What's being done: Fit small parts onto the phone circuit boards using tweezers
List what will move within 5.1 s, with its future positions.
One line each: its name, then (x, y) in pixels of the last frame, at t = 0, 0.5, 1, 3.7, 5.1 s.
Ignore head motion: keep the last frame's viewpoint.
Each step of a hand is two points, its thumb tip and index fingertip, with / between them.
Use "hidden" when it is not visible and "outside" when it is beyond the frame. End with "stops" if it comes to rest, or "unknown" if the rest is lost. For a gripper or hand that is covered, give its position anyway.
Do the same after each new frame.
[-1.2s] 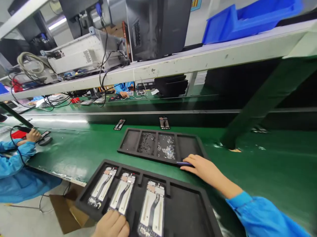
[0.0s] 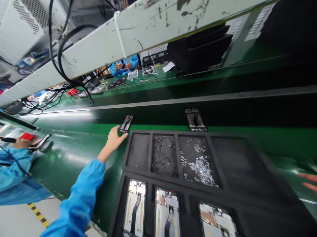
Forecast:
purple tweezers: (269, 191) outside (214, 163) outside (201, 177)
open phone chassis with black ribbon cable: (126, 123) (123, 121) (125, 122) (191, 225) (203, 231)
left hand: (126, 134)/(123, 130) (126, 121)/(121, 117) (127, 125)/(119, 119) outside/(184, 198) outside/(198, 211)

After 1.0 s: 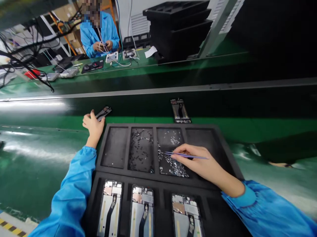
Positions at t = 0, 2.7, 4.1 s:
purple tweezers: (186, 156) outside (174, 173)
open phone chassis with black ribbon cable: (102, 114) (163, 215) (172, 219)
left hand: (103, 118)/(93, 110) outside/(158, 195) (166, 234)/(170, 204)
right hand: (172, 155)/(175, 157) (245, 222)/(239, 235) (160, 177)/(159, 181)

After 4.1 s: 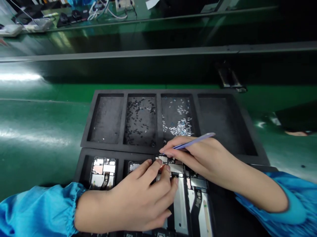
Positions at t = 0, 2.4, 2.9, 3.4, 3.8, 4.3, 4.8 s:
purple tweezers: (188, 144) outside (217, 143) (190, 139) (193, 145) (197, 128) (195, 128)
open phone chassis with black ribbon cable: (174, 194) hidden (171, 182) (169, 176) (168, 179) (169, 182) (170, 183)
right hand: (168, 150)/(163, 155) outside (189, 143)/(184, 159) (174, 140)/(165, 147) (174, 147)/(162, 148) (182, 125)/(173, 138) (181, 126)/(172, 140)

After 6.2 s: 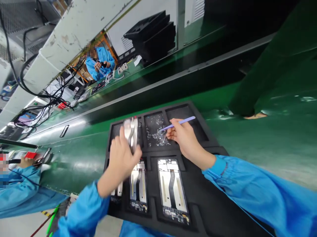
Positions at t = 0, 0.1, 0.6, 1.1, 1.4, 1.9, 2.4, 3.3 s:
purple tweezers: (177, 123) (180, 122) (171, 125) (174, 124) (173, 124) (174, 137) (165, 149) (163, 153)
open phone chassis with black ribbon cable: (131, 135) (132, 108) (143, 99) (149, 101) stops
left hand: (138, 143)/(123, 125) (139, 116)/(128, 103) (153, 102)/(145, 97) (139, 142)/(141, 132) (139, 140)/(142, 132) (155, 187)/(162, 165) (155, 183)/(163, 166) (155, 181)/(162, 166)
right hand: (169, 117)/(172, 121) (170, 116)/(173, 123) (161, 128)/(167, 133) (162, 126)/(171, 136) (162, 127)/(170, 137) (159, 141)/(162, 147) (155, 153)/(162, 158) (155, 154)/(161, 157)

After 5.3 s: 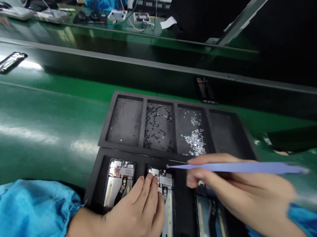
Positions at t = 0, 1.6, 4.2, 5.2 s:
purple tweezers: (238, 168) (252, 137) (143, 150) (120, 155)
left hand: (166, 225)/(161, 193) (161, 208)/(160, 186) (109, 229)/(120, 205) (113, 215)/(111, 211)
right hand: (192, 161)/(193, 175) (226, 138)/(222, 131) (116, 157)/(128, 170) (108, 153)/(109, 161)

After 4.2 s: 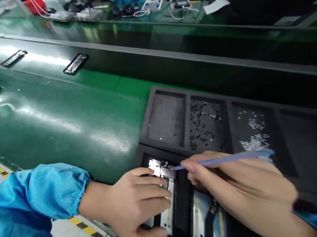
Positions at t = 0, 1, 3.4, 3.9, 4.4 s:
purple tweezers: (223, 159) (176, 158) (243, 134) (240, 136) (267, 126)
left hand: (166, 236)/(168, 210) (163, 219)/(156, 214) unknown
right hand: (182, 162)/(191, 178) (160, 154)/(159, 162) (223, 130)/(216, 135) (218, 134)/(212, 133) (248, 128)/(239, 144)

